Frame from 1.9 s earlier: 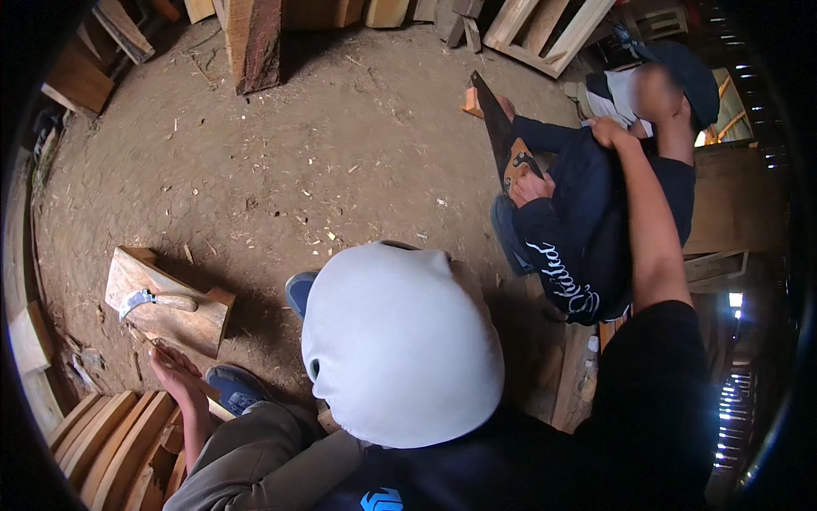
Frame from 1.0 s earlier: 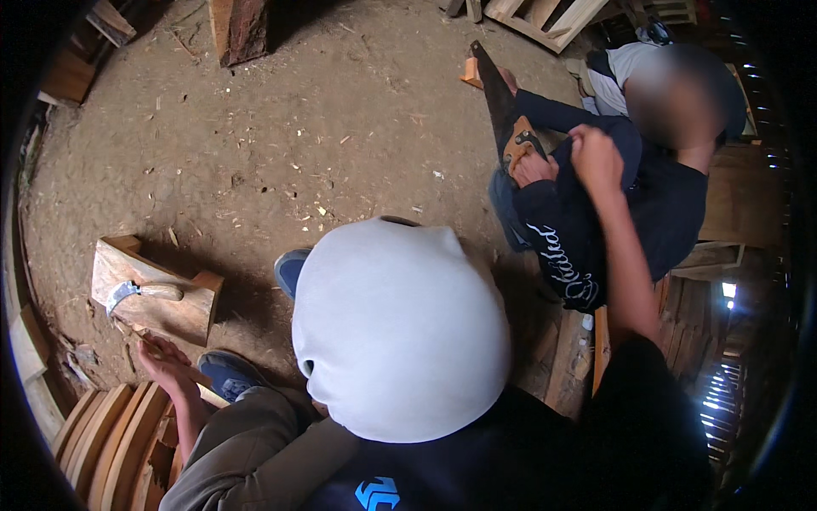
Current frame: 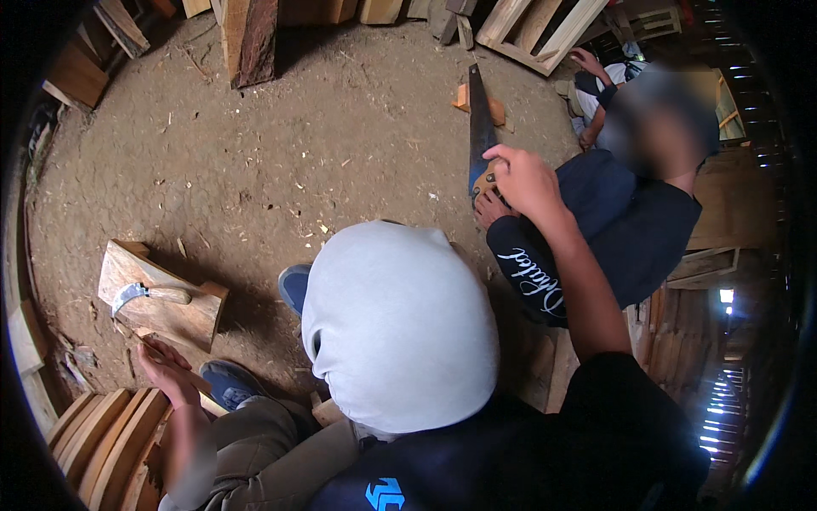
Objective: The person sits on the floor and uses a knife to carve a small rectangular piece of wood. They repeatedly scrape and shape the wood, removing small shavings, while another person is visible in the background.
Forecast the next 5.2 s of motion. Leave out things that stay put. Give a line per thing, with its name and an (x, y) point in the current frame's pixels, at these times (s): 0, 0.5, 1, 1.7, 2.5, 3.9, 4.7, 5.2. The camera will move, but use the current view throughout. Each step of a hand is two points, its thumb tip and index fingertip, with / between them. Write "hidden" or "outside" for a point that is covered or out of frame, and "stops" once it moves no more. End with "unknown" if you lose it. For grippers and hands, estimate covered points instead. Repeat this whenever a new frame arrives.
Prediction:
left hand: (139, 344)/(154, 341) (144, 344)/(158, 340) (145, 345)/(162, 345) (117, 329)/(129, 327) (128, 335)/(140, 332) (127, 340)/(140, 336) stops
right hand: (505, 168)/(496, 158) (505, 171)/(497, 167) (256, 242)/(244, 236) (162, 247)/(158, 248) (163, 306)/(158, 265) (164, 305)/(154, 276) stops

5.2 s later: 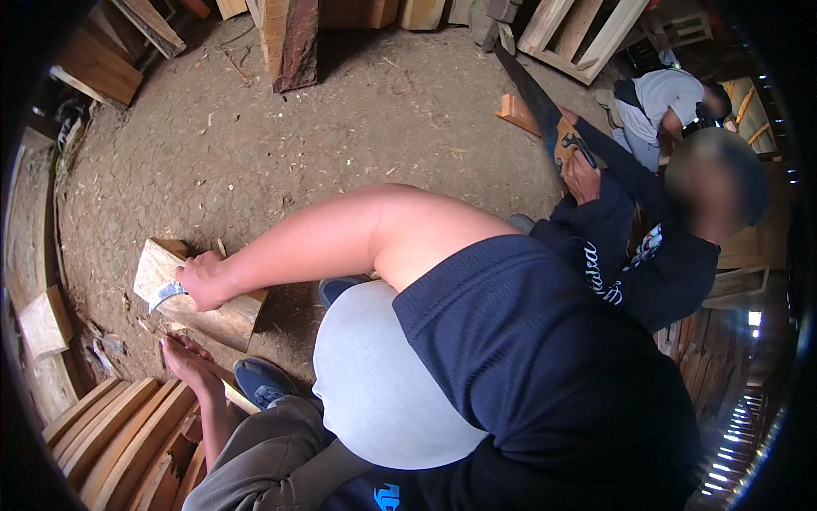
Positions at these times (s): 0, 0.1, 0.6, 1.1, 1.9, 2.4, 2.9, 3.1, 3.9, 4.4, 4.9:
curved carving knife with wooden handle: (183, 289) (182, 287) (183, 288) (192, 274) (200, 288) (205, 295) (206, 294) (206, 292) (199, 291) (192, 305) (204, 278)
narrow rectangular wooden stick: (190, 354) (191, 352) (192, 351) (201, 360) (221, 339) (226, 332) (224, 333) (228, 328) (215, 338) stops
left hand: (163, 339)/(176, 334) (163, 338)/(176, 333) (169, 334)/(180, 331) (169, 340)/(185, 347) (197, 316)/(213, 323) (198, 311)/(213, 316) (197, 312)/(212, 317) (199, 312)/(217, 313) (191, 315)/(205, 320) stops
right hand: (203, 302)/(193, 276) (205, 302)/(194, 276) (203, 304)/(193, 276) (209, 290)/(217, 284) (208, 285)/(232, 269) (215, 290)/(237, 277) (215, 293)/(236, 279) (215, 295)/(237, 282) (213, 295)/(225, 281) (214, 310)/(219, 297) (222, 286)/(225, 273)

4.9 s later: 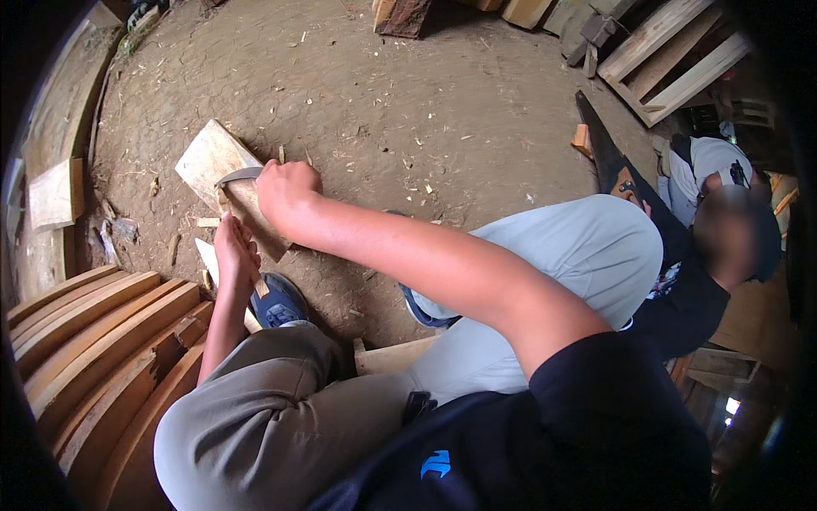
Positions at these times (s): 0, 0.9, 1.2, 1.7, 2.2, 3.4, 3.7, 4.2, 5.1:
curved carving knife with wooden handle: (258, 172) (253, 178) (254, 178) (250, 186) (247, 192) (243, 195) stops
left hand: (225, 212)/(237, 225) (237, 211)/(254, 219) (236, 210)/(251, 222) (232, 209)/(250, 215) (229, 212)/(240, 223) (219, 211)/(236, 214) stops
right hand: (274, 187)/(280, 176) (258, 182)/(280, 181) (260, 178)/(287, 175) (255, 186)/(286, 183) (268, 205)/(275, 205) (261, 218)/(267, 205) (267, 228)/(262, 218) (269, 231)/(265, 214) (260, 222)/(266, 207)

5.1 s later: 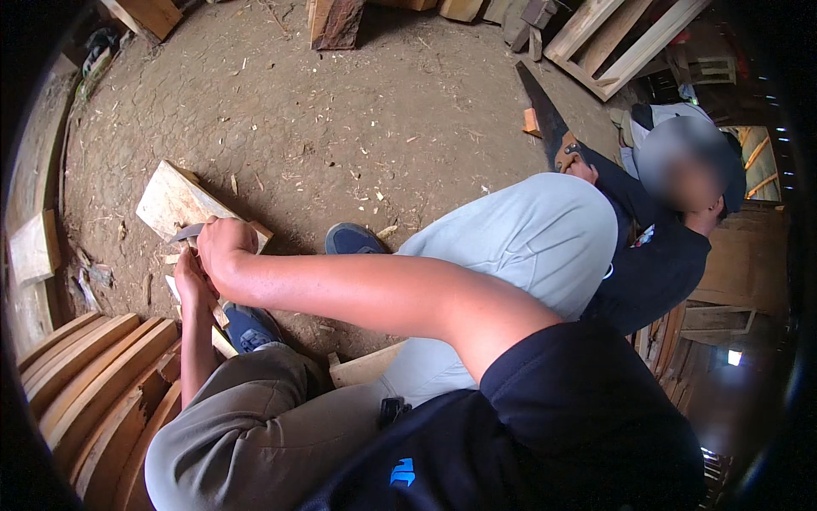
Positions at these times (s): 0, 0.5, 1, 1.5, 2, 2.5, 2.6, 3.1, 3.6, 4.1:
curved carving knife with wooden handle: (199, 229) (212, 224) (210, 210) (209, 209) (211, 206) (207, 195) (204, 197) (215, 213) (215, 204) (214, 215)
narrow rectangular wooden stick: (204, 281) (215, 272) (212, 270) (212, 270) (209, 272) (212, 268) (215, 271) (222, 271) (228, 262) (231, 270)
left hand: (183, 247)/(198, 247) (198, 242)/(214, 253) (194, 241)/(206, 245) (194, 240)/(204, 242) (194, 244)/(203, 246) (201, 241)/(211, 247) (200, 243)/(210, 249) (202, 244)/(215, 250) (206, 241)/(226, 248) (208, 242)/(224, 251)
right hand: (221, 252)/(225, 236) (219, 233)/(238, 229) (216, 217)/(238, 207) (212, 209)/(239, 197) (209, 208)/(241, 194) (216, 194)/(239, 183) (211, 197)/(237, 185) (219, 213)/(248, 201) (219, 210)/(248, 205) (217, 217)/(251, 204)

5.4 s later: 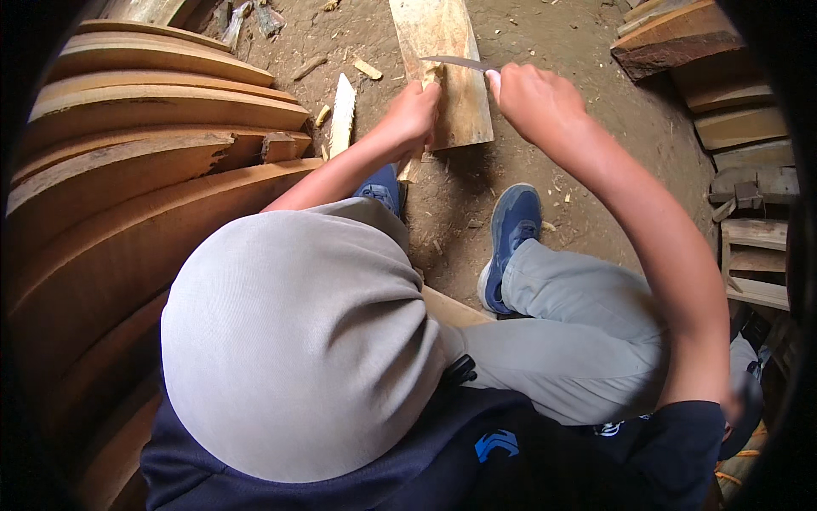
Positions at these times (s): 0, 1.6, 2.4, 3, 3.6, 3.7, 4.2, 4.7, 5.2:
curved carving knife with wooden handle: (484, 68) (487, 80) (488, 61) (489, 84) (500, 70) (493, 86) (495, 83) (497, 73) (494, 88)
left hand: (435, 86)/(435, 102) (443, 86)/(440, 102) (440, 88)/(433, 103) (438, 91)/(428, 104) (441, 90)/(434, 105) (441, 90)/(434, 105) (440, 90)/(432, 104) (451, 103)/(442, 116) (443, 99)/(437, 114)
right hand: (493, 73)/(518, 92) (495, 83)/(519, 104) (500, 68)/(519, 84) (497, 93)/(518, 107) (509, 79)/(532, 96) (505, 88)/(528, 109) (505, 89)/(528, 109) (504, 87)/(520, 96) (510, 91)/(530, 113)

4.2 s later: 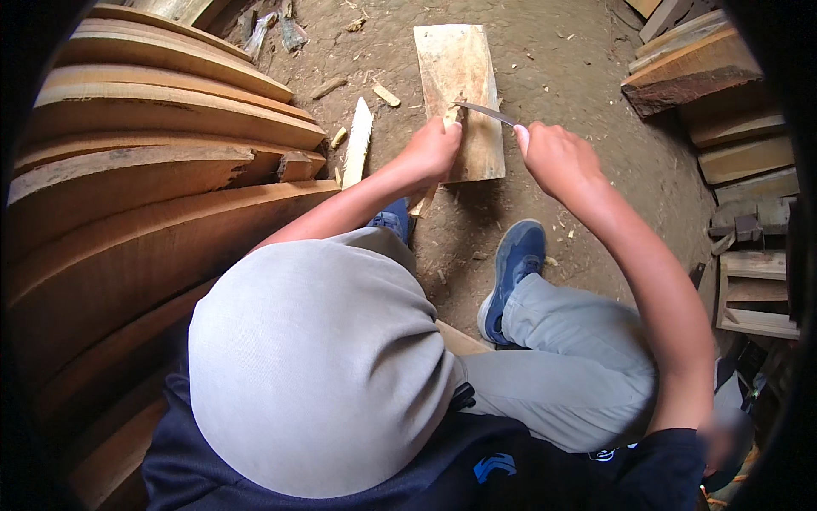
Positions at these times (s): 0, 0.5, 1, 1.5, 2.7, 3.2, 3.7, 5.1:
curved carving knife with wooden handle: (511, 121) (512, 110) (509, 125) (526, 109) (514, 113) (498, 120) (493, 118) (485, 115)
left hand: (457, 123)/(448, 136) (466, 137)/(456, 150) (459, 133)/(452, 147) (465, 136)/(458, 150) (448, 130)/(450, 147) stops
right hand: (520, 128)/(540, 148) (518, 124)/(533, 134) (524, 130)/(542, 151) (531, 118)/(546, 131) (524, 119)/(542, 133) (510, 122)/(530, 142) (506, 119)/(530, 141) (487, 123)/(503, 145)

